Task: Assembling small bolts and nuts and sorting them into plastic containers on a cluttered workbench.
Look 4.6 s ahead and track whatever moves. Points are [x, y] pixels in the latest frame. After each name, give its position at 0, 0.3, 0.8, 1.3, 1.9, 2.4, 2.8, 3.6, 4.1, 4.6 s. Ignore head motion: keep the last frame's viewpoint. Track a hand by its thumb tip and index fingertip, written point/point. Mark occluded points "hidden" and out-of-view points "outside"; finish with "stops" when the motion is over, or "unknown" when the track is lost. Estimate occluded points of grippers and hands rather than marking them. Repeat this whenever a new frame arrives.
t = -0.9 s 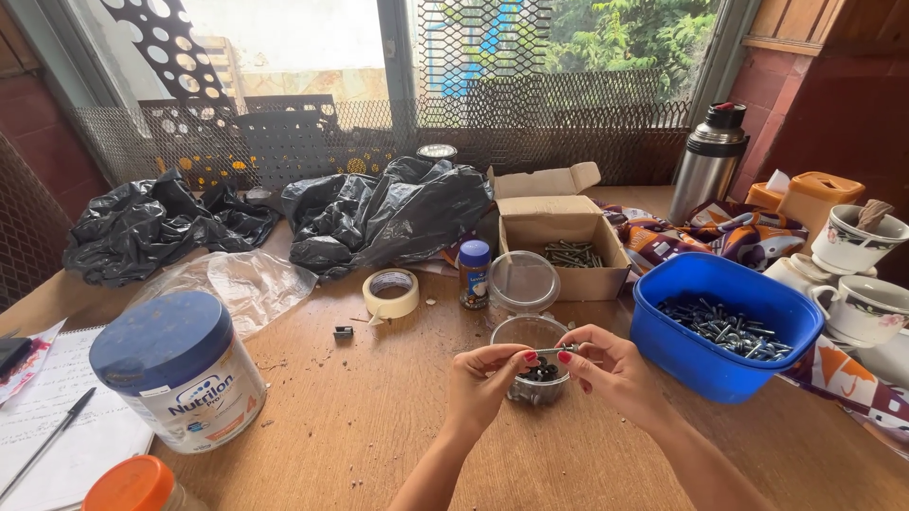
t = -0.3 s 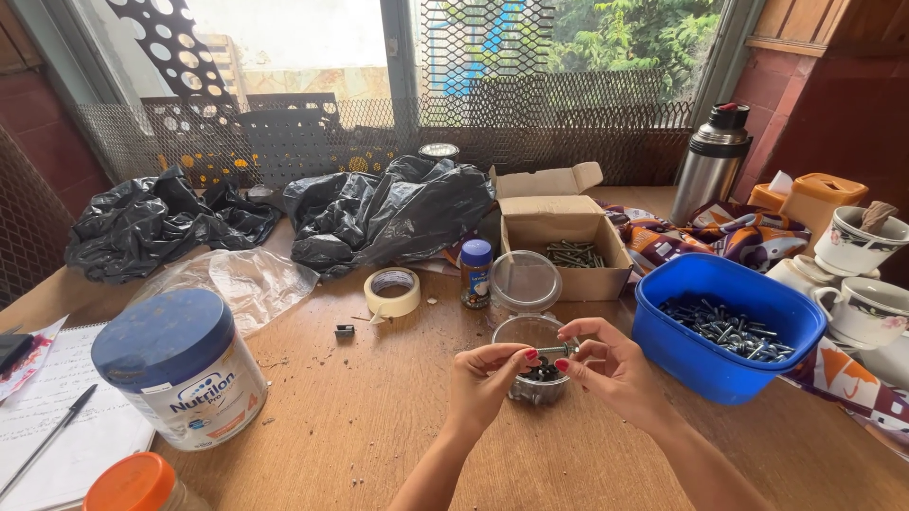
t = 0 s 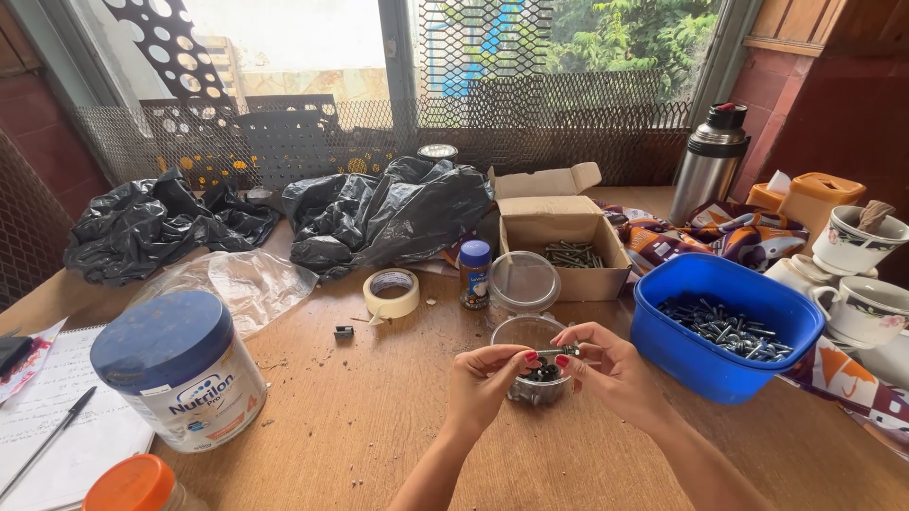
right hand: [558, 363]/[557, 348] [565, 347]/[555, 373] [556, 365]/[553, 349] [560, 356]/[550, 365] [559, 355]/[553, 366] [559, 364]/[562, 336] [562, 358]/[557, 356] [557, 360]/[555, 347] [566, 348]/[559, 369] [561, 364]/[558, 354]

